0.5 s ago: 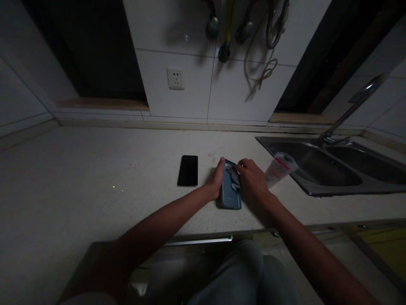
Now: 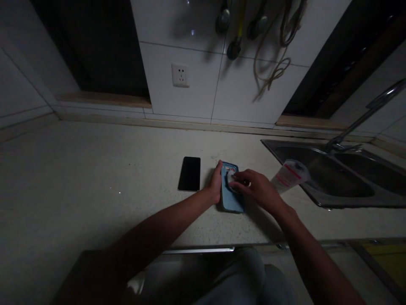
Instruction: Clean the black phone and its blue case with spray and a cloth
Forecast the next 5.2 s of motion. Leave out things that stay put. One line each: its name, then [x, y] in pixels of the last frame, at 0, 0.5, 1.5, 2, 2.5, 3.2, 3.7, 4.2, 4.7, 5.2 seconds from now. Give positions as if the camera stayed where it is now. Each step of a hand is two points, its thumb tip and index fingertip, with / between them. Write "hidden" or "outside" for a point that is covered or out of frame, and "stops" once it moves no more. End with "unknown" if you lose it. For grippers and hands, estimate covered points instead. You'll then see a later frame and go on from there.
light blue cartoon phone case: [232, 188] [232, 189] [228, 184] [229, 190] [230, 188] [230, 187] [229, 188] [225, 181] [229, 182] [230, 187]
small white wiping cloth: [232, 179] [226, 169] [234, 194] [222, 165] [225, 170] [224, 169] [223, 170] [229, 167] [243, 170] [227, 163]
left hand: [222, 162]/[236, 171] [221, 163]/[237, 170] [216, 160]/[234, 168] [221, 160]/[233, 168] [222, 160]/[236, 167] [222, 161]/[235, 167] [221, 162]/[234, 166] [224, 160]/[234, 164] stops
right hand: [232, 180]/[232, 179] [227, 166]/[224, 170] [237, 196]/[233, 197] [223, 165]/[220, 166] [226, 171]/[223, 172] [225, 171]/[223, 172] [224, 171]/[221, 173] [230, 167]/[227, 169] [252, 161]/[247, 163] [232, 167]/[229, 163]

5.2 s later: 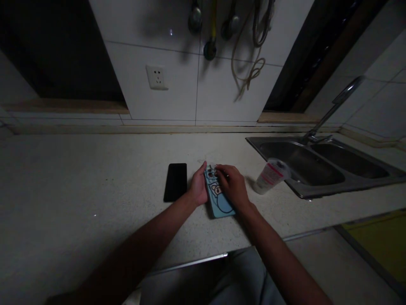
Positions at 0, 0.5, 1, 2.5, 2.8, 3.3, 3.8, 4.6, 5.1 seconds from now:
light blue cartoon phone case: [218, 191] [214, 199] [214, 185] [214, 186] [215, 191] [215, 189] stops
small white wiping cloth: [213, 168] [202, 166] [204, 204] [207, 197] [221, 205] [221, 177] [219, 170] [213, 217] [222, 169]
right hand: [219, 171]/[215, 167] [208, 178]/[195, 173] [215, 213]/[203, 208] [218, 210]/[202, 209] [232, 217]/[216, 215] [228, 177]/[217, 175] [223, 168]/[214, 165] [218, 217]/[210, 216] [230, 165]/[231, 159]

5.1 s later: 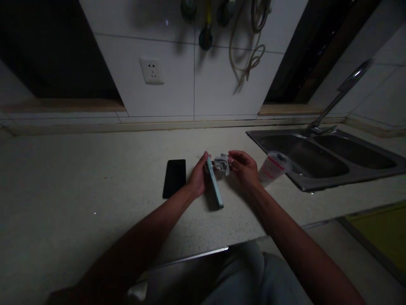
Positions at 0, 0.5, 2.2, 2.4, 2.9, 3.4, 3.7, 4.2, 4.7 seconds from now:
light blue cartoon phone case: [215, 182] [225, 182] [228, 190] stops
phone with black screen and white back: [175, 178] [175, 178] hidden [183, 171] [203, 183] [205, 182] [200, 179] [203, 178] [203, 181]
small white wiping cloth: [221, 164] [230, 163] [229, 166] [230, 167] [223, 169] [211, 162] [192, 163] [212, 173] [197, 159]
left hand: [205, 152]/[212, 157] [218, 171]/[213, 157] unknown
right hand: [229, 160]/[231, 154] [236, 161]/[238, 154] [234, 161]/[234, 155] [234, 161]/[234, 155] [233, 162]/[232, 156] [211, 161]/[208, 153] [196, 183]/[182, 179] [221, 190]/[204, 186] [201, 175]/[187, 171]

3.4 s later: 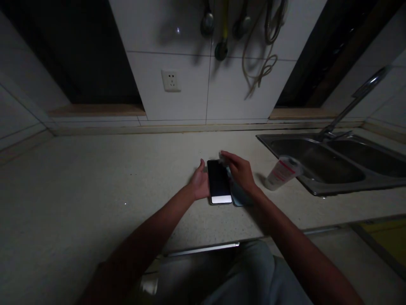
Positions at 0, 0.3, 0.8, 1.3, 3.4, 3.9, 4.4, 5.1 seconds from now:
phone with black screen and white back: [219, 181] [214, 178] [217, 178] [217, 180] [211, 174] [203, 177] [203, 179] [204, 180]
small white wiping cloth: [224, 163] [207, 164] [225, 173] [211, 160] [219, 177] [212, 179] [214, 173] [223, 167]
left hand: [205, 157]/[225, 169] [200, 157]/[220, 166] [205, 159]/[225, 165] [201, 157]/[222, 163] [200, 159]/[214, 165] [210, 161]/[215, 162] [205, 161]/[214, 163] [207, 156]/[222, 171]
right hand: [225, 162]/[222, 155] [210, 182]/[198, 178] [233, 189]/[217, 185] [214, 174]/[201, 171] [226, 175]/[213, 168] [212, 162]/[210, 157] [215, 163]/[215, 164] [212, 169]/[212, 161]

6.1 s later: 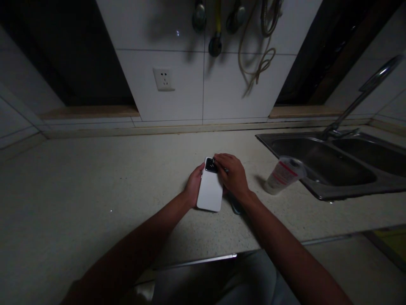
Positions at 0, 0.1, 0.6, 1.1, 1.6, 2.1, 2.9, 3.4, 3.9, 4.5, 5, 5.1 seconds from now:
phone with black screen and white back: [211, 184] [211, 184] [209, 182] [211, 183] [205, 178] [211, 186] [207, 179] [208, 179] [202, 175] [201, 174] [203, 178] [202, 178]
small white wiping cloth: [216, 162] [219, 162] [216, 161] [214, 161] [206, 176] [207, 160] [209, 173] [212, 175] [213, 182] [206, 191] [232, 182] [237, 180]
left hand: [206, 165]/[221, 168] [207, 165]/[221, 168] [199, 160]/[218, 164] [203, 161]/[219, 166] [196, 159]/[217, 162] [205, 162]/[220, 167] [198, 160]/[216, 162] [199, 159]/[219, 163] [191, 158]/[208, 156] [189, 159]/[206, 157] [196, 160]/[210, 161] [198, 159]/[210, 162]
right hand: [216, 163]/[210, 159] [217, 163]/[211, 160] [203, 180]/[197, 180] [214, 167]/[207, 162] [207, 180]/[202, 181] [211, 167]/[204, 163] [213, 180]/[206, 179] [215, 179]/[210, 179] [214, 188]/[212, 190] [208, 195]/[205, 197] [242, 163]/[241, 171] [244, 160]/[244, 168]

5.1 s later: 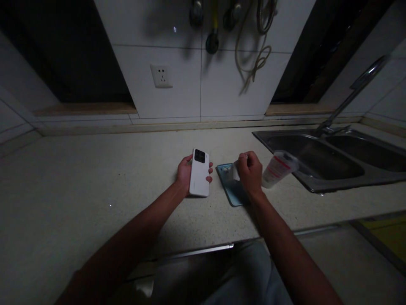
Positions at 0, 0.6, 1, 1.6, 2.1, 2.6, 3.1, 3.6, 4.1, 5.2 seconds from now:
light blue cartoon phone case: [233, 186] [233, 186] [232, 184] [212, 179] [204, 174] stops
phone with black screen and white back: [200, 173] [201, 175] [210, 178] [209, 177] [203, 171] [203, 172] [205, 174] stops
small white wiping cloth: [233, 174] [238, 170] hidden hidden hidden hidden [233, 183] [232, 181] stops
left hand: [195, 154]/[207, 158] [202, 155]/[202, 158] [204, 166]/[203, 158] [202, 167]/[209, 164] [194, 161]/[198, 156] [194, 164]/[197, 157] [194, 162]/[192, 161] [196, 161]/[195, 165] [196, 160]/[192, 166] [196, 160]/[195, 164]
right hand: [240, 155]/[240, 163] [236, 160]/[239, 162] [240, 180]/[241, 182] [220, 175]/[218, 175] [209, 164]/[211, 170] [210, 169]/[211, 169] [210, 171]/[208, 171] [211, 169]/[209, 170] stops

